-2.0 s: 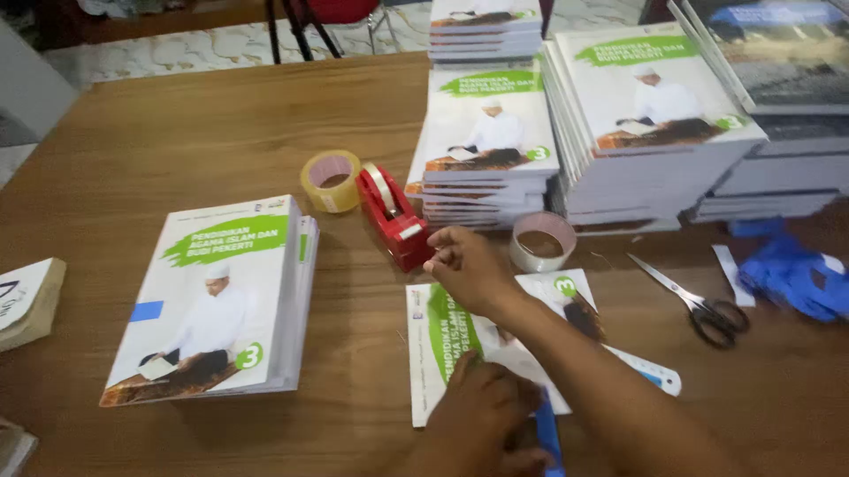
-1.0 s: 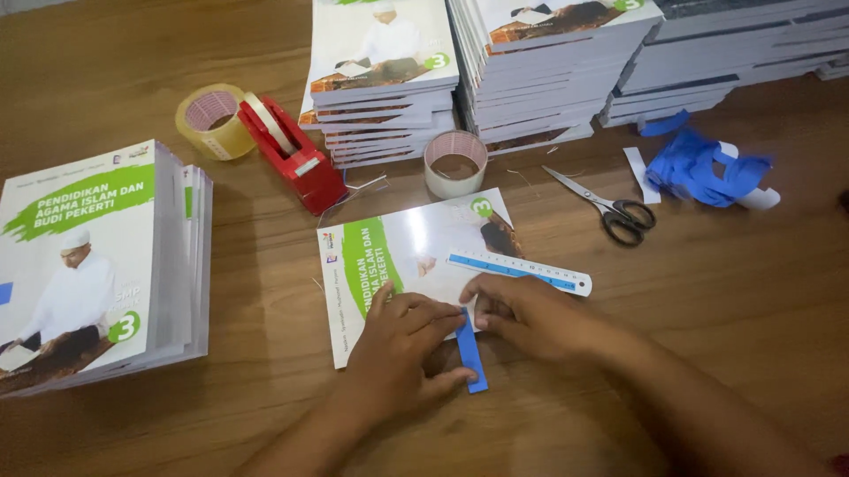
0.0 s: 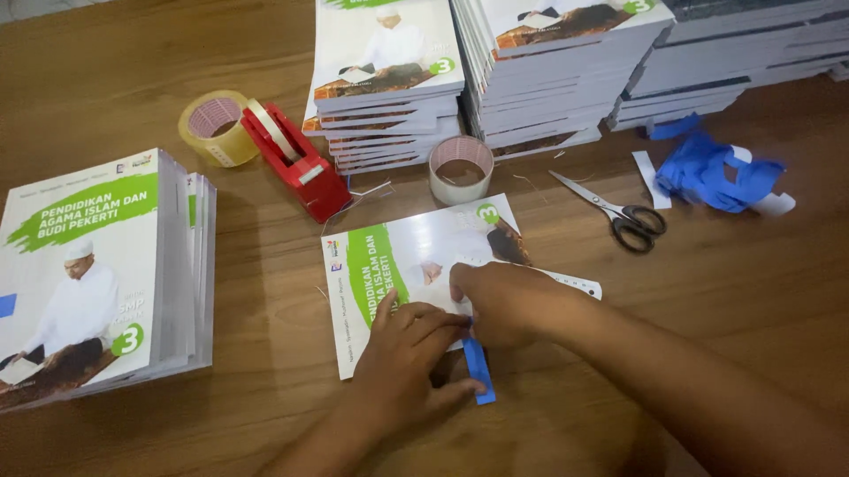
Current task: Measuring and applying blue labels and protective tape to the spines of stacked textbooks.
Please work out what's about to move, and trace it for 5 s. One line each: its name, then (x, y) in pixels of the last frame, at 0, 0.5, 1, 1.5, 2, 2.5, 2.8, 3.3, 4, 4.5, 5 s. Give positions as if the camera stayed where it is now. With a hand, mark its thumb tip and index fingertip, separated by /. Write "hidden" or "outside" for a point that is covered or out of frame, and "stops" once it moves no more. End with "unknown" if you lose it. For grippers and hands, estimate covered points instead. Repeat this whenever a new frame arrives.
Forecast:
white and blue ruler: (547, 280) (547, 280) (547, 280) (557, 290) (571, 274) (583, 224) (577, 216) (614, 225) (569, 197) (579, 209) (590, 222)
wide clear tape roll: (460, 170) (460, 170) (460, 170) (460, 170) (460, 170) (462, 172) (459, 165) (539, 177) (580, 242) (597, 276) (595, 275)
left hand: (485, 390)/(470, 334) (484, 393)/(465, 329) (485, 390)/(466, 342) (465, 358)/(450, 313) (471, 207)/(399, 153) (468, 205)/(414, 159) (465, 202)/(448, 185) (519, 223)/(506, 207) (539, 243)/(560, 184) (540, 272)/(584, 225) (569, 272)/(578, 249)
right hand: (478, 332)/(462, 301) (479, 337)/(466, 292) (479, 334)/(489, 299) (520, 259)/(523, 254) (525, 298)/(530, 274) (564, 257)/(557, 233) (567, 252)/(555, 235) (564, 247)/(580, 208) (612, 227)/(589, 197) (620, 254)/(566, 224) (614, 256)/(563, 229)

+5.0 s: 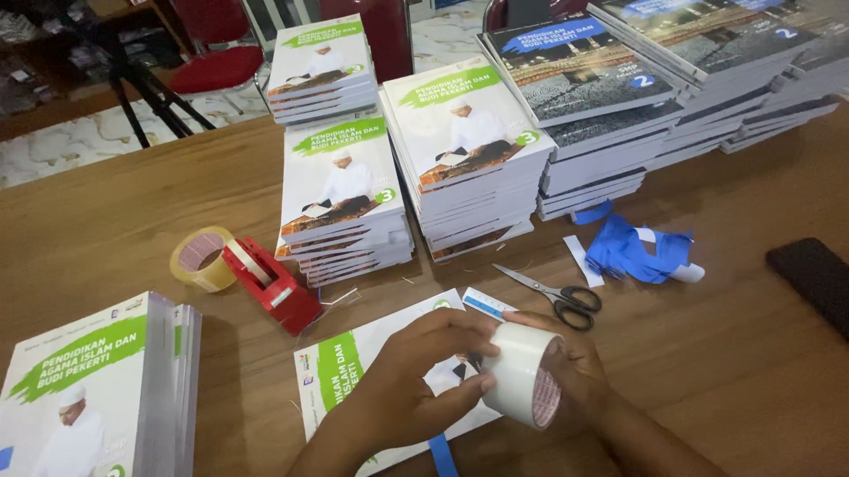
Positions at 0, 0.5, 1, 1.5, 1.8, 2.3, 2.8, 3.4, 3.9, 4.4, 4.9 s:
wide clear tape roll: (523, 374) (503, 371) (497, 345) (498, 354) (496, 353) (495, 358) (490, 368) (492, 366) (497, 371) (498, 373) (492, 369)
left hand: (490, 379)/(496, 357) (476, 355)/(470, 355) (455, 324)/(450, 334) (466, 334)/(462, 335) (460, 326)/(456, 335) (465, 335)/(472, 316) (457, 339)/(462, 344) (460, 336)/(465, 343) (462, 350)/(470, 349) (466, 348)/(468, 351) (459, 335)/(459, 344)
right hand: (550, 345)/(510, 319) (541, 338)/(494, 307) (499, 373)/(494, 321) (500, 389)/(488, 379) (499, 388)/(485, 363) (497, 392)/(488, 386) (493, 410)/(480, 392) (509, 397)/(505, 393) (532, 413)/(502, 402) (528, 418)/(478, 381) (505, 394)/(481, 371)

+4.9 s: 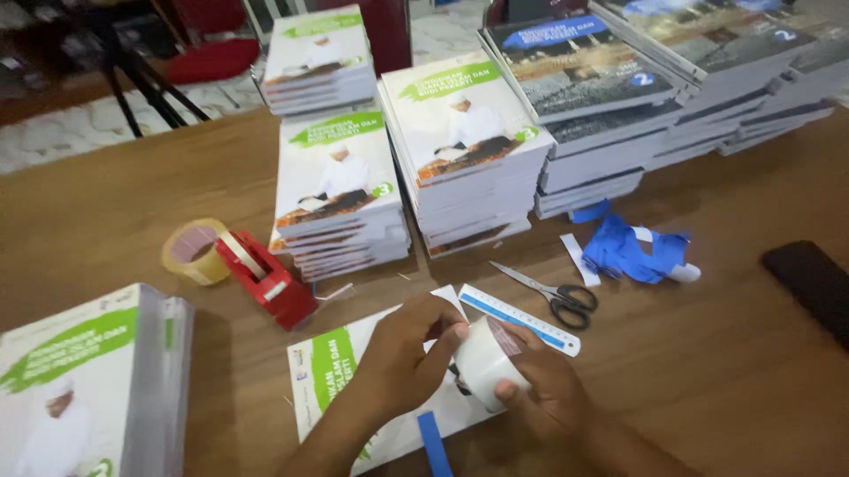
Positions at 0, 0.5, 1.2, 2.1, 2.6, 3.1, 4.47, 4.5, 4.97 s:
white and green textbook: (395, 379) (395, 379) (395, 379) (395, 379) (395, 379) (395, 379) (395, 379) (395, 379) (406, 398)
wide clear tape roll: (491, 362) (493, 343) (508, 334) (497, 347) (494, 352) (501, 339) outside outside outside
blue label strip: (434, 445) (434, 445) (434, 445) (434, 445) (434, 445) (434, 445) hidden hidden outside
left hand: (459, 327)/(459, 336) (459, 323)/(459, 325) (468, 335)/(463, 336) (459, 333)/(461, 315) (452, 330)/(458, 313) (487, 365)/(483, 369) outside outside outside
right hand: (504, 387)/(479, 365) (498, 373)/(502, 387) (502, 346)/(504, 380) (503, 371)/(476, 373) (502, 380)/(472, 358) (507, 370)/(493, 358) outside outside (478, 414)/(472, 386)

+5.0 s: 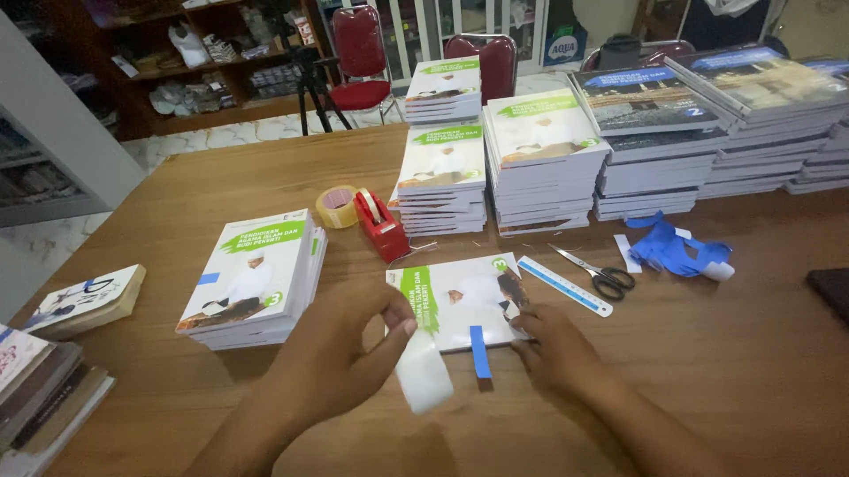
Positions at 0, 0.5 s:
wide clear tape roll: (423, 374) (491, 415)
left hand: (407, 325)/(407, 328) (486, 381)/(481, 379)
right hand: (513, 344)/(511, 325) (554, 390)/(543, 387)

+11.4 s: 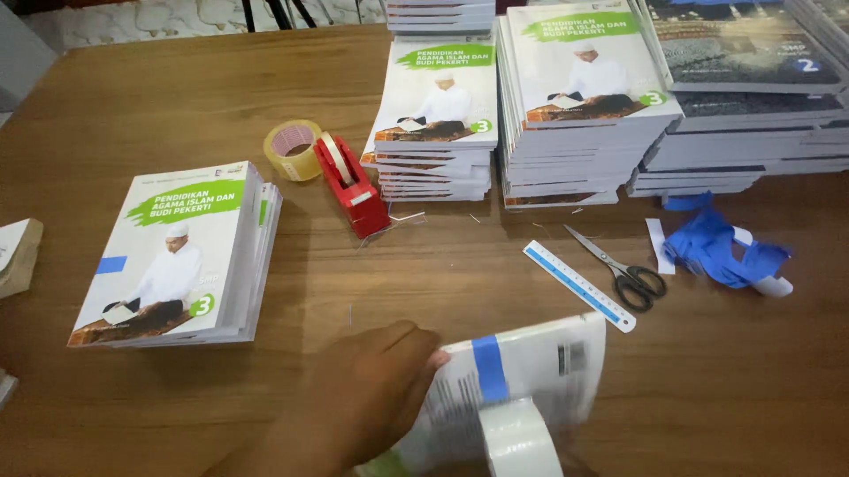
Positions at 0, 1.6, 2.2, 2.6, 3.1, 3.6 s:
white and green textbook: (484, 395) (467, 389) (437, 386) (486, 424) (487, 426) (500, 427)
wide clear tape roll: hidden (495, 410) (465, 342) (453, 371) (453, 395) (454, 397)
blue label strip: (490, 368) (462, 338) (424, 336) (435, 429) (450, 464) (453, 467)
left hand: (441, 359)/(427, 367) (444, 396)/(473, 325) (433, 399)/(427, 322) outside/(430, 445) outside/(455, 453) (442, 471)/(430, 371)

